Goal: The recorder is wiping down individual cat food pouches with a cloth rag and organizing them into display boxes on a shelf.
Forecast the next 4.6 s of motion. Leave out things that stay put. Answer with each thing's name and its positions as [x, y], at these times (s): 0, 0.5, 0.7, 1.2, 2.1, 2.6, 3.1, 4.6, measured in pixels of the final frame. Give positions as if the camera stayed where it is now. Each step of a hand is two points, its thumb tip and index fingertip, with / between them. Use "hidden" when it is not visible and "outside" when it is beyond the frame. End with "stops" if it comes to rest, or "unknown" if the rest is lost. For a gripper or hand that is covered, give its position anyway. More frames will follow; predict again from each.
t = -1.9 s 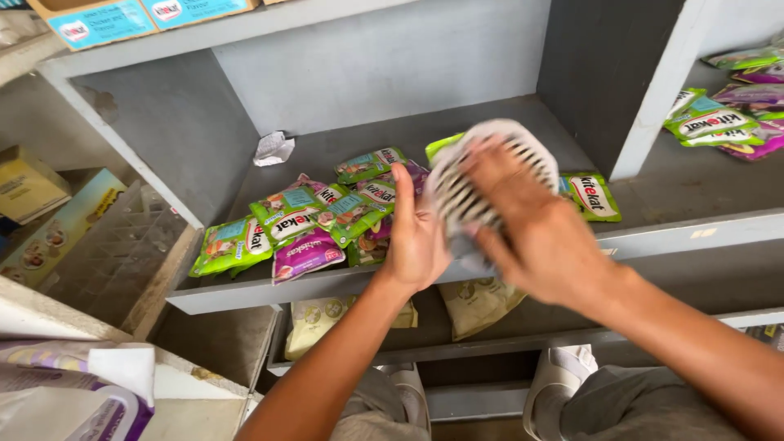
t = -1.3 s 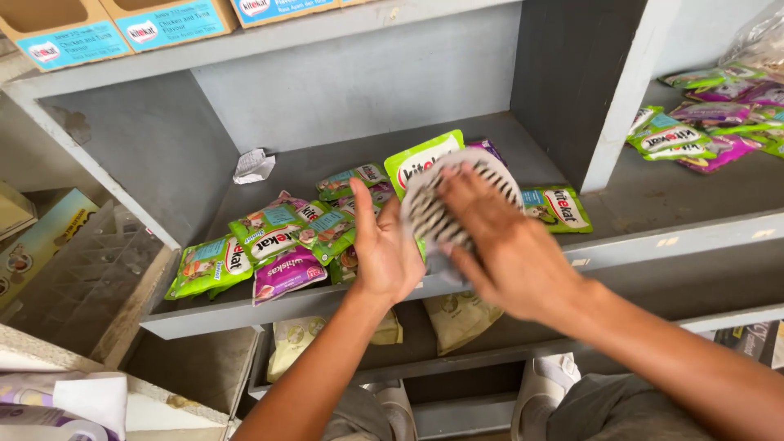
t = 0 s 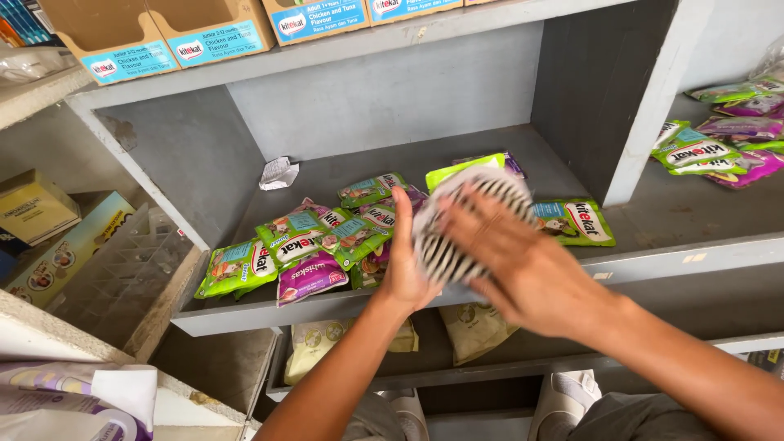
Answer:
green Kitekat cat food pouch: [468, 186] [439, 190] [442, 185] [446, 184] [437, 186] [425, 181] [432, 181] [424, 175]
black-and-white striped cloth rag: [470, 225] [474, 214] [465, 239] [472, 214] [467, 219] [452, 230] [455, 242] [469, 219]
left hand: [393, 196]/[471, 186] [396, 191]/[451, 174] [381, 194]/[448, 183] [371, 195]/[455, 188] [364, 196]/[446, 184] [372, 190]/[430, 177] [375, 190]/[439, 172] [392, 187]/[435, 171]
right hand: [475, 273]/[453, 209] [472, 266]/[454, 206] [469, 288]/[438, 231] [469, 265]/[454, 201] [464, 268]/[450, 206] [462, 282]/[434, 222] [459, 286]/[434, 225] [471, 266]/[447, 205]

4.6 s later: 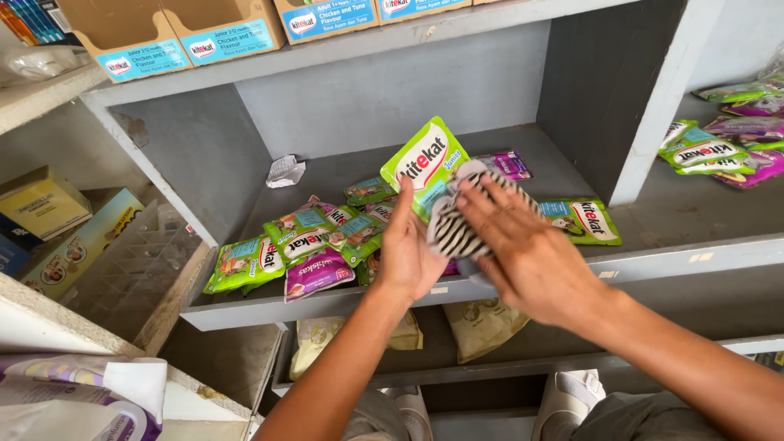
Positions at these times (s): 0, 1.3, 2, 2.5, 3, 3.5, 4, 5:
green Kitekat cat food pouch: [435, 174] [421, 179] [417, 179] [422, 177] [420, 177] [429, 177] [432, 187] [460, 187]
black-and-white striped cloth rag: [480, 218] [474, 233] [477, 227] [474, 236] [486, 214] [466, 240] [493, 209] [474, 223]
left hand: [404, 186]/[446, 171] [398, 185]/[432, 177] [396, 184]/[430, 174] [400, 185]/[431, 177] [403, 184]/[432, 173] [407, 190]/[430, 179] [411, 189]/[445, 174] [387, 195]/[468, 194]
right hand: [482, 265]/[458, 204] [482, 276]/[453, 216] [486, 271]/[455, 216] [484, 278]/[453, 220] [486, 264]/[462, 204] [474, 288]/[439, 231] [499, 245]/[482, 187] [481, 269]/[454, 215]

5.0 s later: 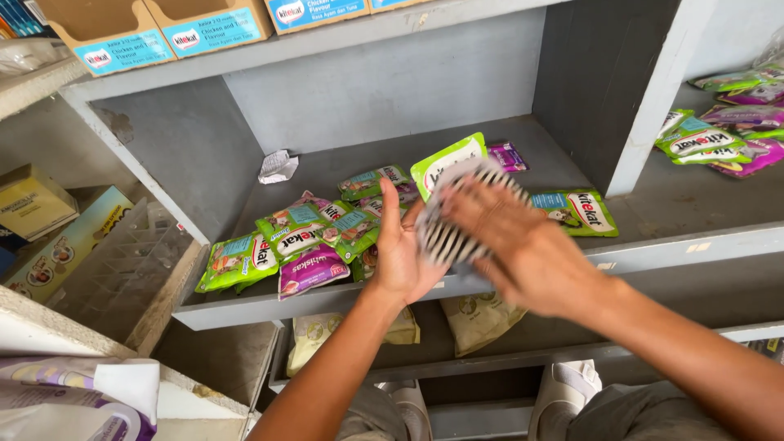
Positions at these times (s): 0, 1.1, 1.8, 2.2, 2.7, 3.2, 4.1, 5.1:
green Kitekat cat food pouch: [456, 179] [444, 178] [422, 176] [423, 177] [442, 173] [455, 191] [444, 186] [448, 191]
black-and-white striped cloth rag: [470, 216] [476, 221] [465, 239] [479, 216] [465, 230] [485, 195] [476, 197] [523, 187]
left hand: [381, 188]/[464, 186] [379, 188]/[452, 170] [373, 186]/[413, 161] [372, 181]/[426, 156] [372, 186]/[445, 176] [379, 185]/[465, 175] [388, 189]/[478, 172] [419, 180]/[463, 176]
right hand: [477, 263]/[449, 207] [476, 262]/[458, 203] [479, 280]/[444, 224] [476, 264]/[457, 203] [462, 274]/[437, 212] [476, 237]/[462, 179] [466, 241]/[461, 175] [507, 215]/[527, 154]

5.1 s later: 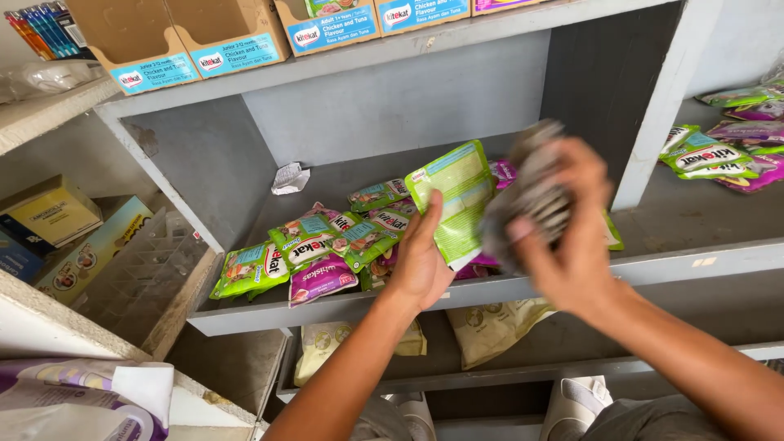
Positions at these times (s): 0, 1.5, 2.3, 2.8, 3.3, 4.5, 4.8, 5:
green Kitekat cat food pouch: [456, 202] [464, 189] [459, 188] [464, 189] [479, 189] [453, 192] stops
black-and-white striped cloth rag: [529, 198] [490, 217] [469, 240] [491, 214] [481, 223] [475, 237] [480, 231] [474, 243]
left hand: [427, 191]/[470, 188] [392, 201]/[478, 184] [390, 204]/[462, 196] [394, 202]/[477, 192] [404, 207]/[476, 193] [383, 205]/[458, 209] [388, 204]/[464, 202] [388, 205]/[464, 210]
right hand: [514, 226]/[533, 167] [471, 257]/[471, 195] [471, 284]/[444, 223] [484, 258]/[471, 197] [479, 270]/[456, 206] [472, 278]/[459, 217] [476, 264]/[466, 209] [473, 278]/[458, 217]

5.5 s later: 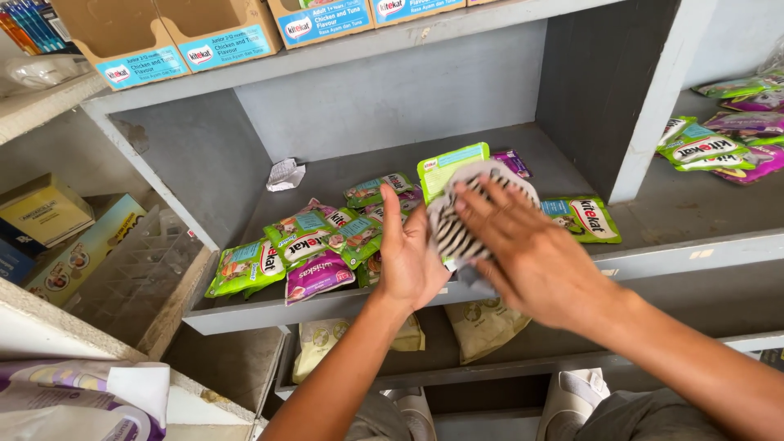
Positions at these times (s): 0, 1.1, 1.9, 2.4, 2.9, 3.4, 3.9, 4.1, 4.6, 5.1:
green Kitekat cat food pouch: [456, 189] [440, 187] [450, 184] [452, 188] [450, 185] [444, 183] [441, 186] [442, 185] [440, 183] [424, 186]
black-and-white striped cloth rag: [481, 216] [482, 215] [471, 244] [482, 216] [466, 232] [468, 250] [486, 221] [464, 246] [469, 247] [478, 223]
left hand: [379, 196]/[463, 194] [373, 194]/[450, 180] [379, 196]/[455, 197] [384, 197]/[459, 194] [377, 197]/[458, 189] [372, 199]/[447, 193] [376, 196]/[452, 180] [375, 196]/[446, 183] [388, 195]/[441, 177] [393, 188]/[447, 165]
right hand: [478, 265]/[458, 206] [475, 272]/[458, 207] [473, 287]/[449, 228] [485, 271]/[457, 209] [477, 286]/[447, 229] [471, 296]/[448, 235] [481, 276]/[461, 213] [473, 290]/[442, 235] [473, 293]/[438, 235] [475, 274]/[456, 214]

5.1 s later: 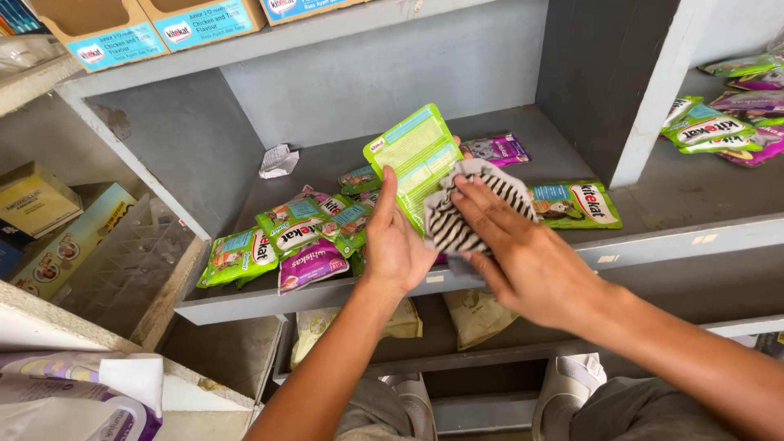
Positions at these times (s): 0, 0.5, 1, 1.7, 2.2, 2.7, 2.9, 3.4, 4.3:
green Kitekat cat food pouch: [421, 169] [427, 169] [417, 164] [419, 168] [425, 176] [414, 164] [419, 165] [417, 169] [477, 171]
black-and-white striped cloth rag: [478, 208] [469, 237] [478, 213] [466, 242] [482, 193] [478, 214] [470, 236] [479, 223] [469, 227]
left hand: [389, 171]/[446, 147] [391, 174]/[438, 154] [385, 172]/[434, 150] [377, 174]/[420, 154] [387, 171]/[436, 148] [373, 175]/[418, 149] [374, 174]/[422, 151] [375, 171]/[430, 145] [391, 190]/[475, 182]
right hand: [474, 260]/[455, 199] [467, 277]/[449, 214] [471, 272]/[438, 211] [465, 287]/[439, 223] [497, 236]/[475, 177] [478, 267]/[449, 207] [476, 282]/[440, 224] [479, 272]/[453, 216] [462, 276]/[440, 211]

